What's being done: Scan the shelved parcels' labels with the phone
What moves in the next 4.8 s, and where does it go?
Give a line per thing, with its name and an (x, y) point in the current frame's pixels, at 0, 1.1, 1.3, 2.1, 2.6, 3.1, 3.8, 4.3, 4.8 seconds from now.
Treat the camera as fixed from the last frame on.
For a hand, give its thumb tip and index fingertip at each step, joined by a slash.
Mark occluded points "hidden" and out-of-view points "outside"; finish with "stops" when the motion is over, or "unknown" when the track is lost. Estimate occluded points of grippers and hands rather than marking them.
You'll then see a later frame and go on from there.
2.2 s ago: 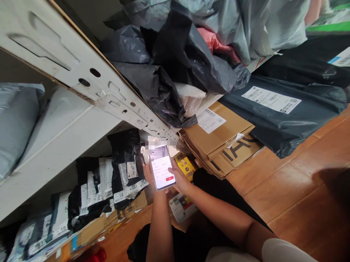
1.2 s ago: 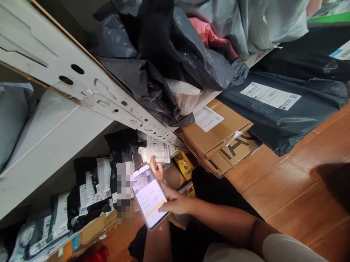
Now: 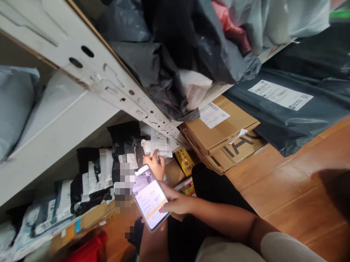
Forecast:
smartphone: (150, 197) (170, 177) (165, 182) (153, 209) (158, 216) (159, 210) (163, 206) (180, 197) (169, 210)
white foam box with red and yellow sticker: (187, 188) (187, 188) (187, 188) (187, 188) (187, 188) (187, 188) (187, 188) (197, 191) (191, 194)
left hand: (159, 156)/(157, 150) (180, 208)/(180, 201) unknown
right hand: (160, 216)/(149, 188) (175, 183)/(171, 170) (168, 193)/(167, 175) (154, 210)/(153, 200) (160, 221)/(153, 203) (162, 216)/(155, 198) (163, 201)/(162, 190) (182, 189)/(178, 182) (171, 202)/(168, 196)

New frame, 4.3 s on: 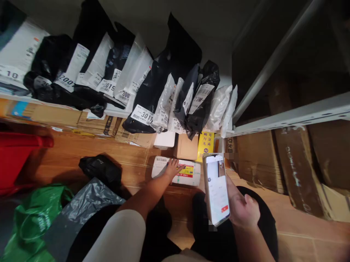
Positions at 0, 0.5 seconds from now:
smartphone: (217, 188) (190, 192)
white foam box with red and yellow sticker: (177, 171) (168, 170)
left hand: (172, 181)/(183, 165) (150, 179)/(161, 159)
right hand: (245, 189)/(213, 168) (205, 187)/(192, 173)

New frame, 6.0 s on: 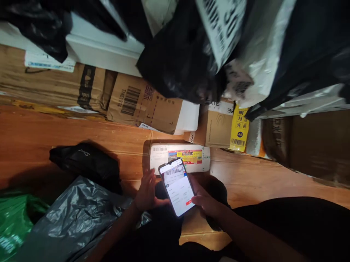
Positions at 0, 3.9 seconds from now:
smartphone: (178, 187) (266, 220)
white foam box with red and yellow sticker: (180, 156) (210, 175)
left hand: (168, 197)/(157, 175) (202, 197)/(204, 187)
right hand: (191, 202)/(179, 173) (270, 213)/(247, 203)

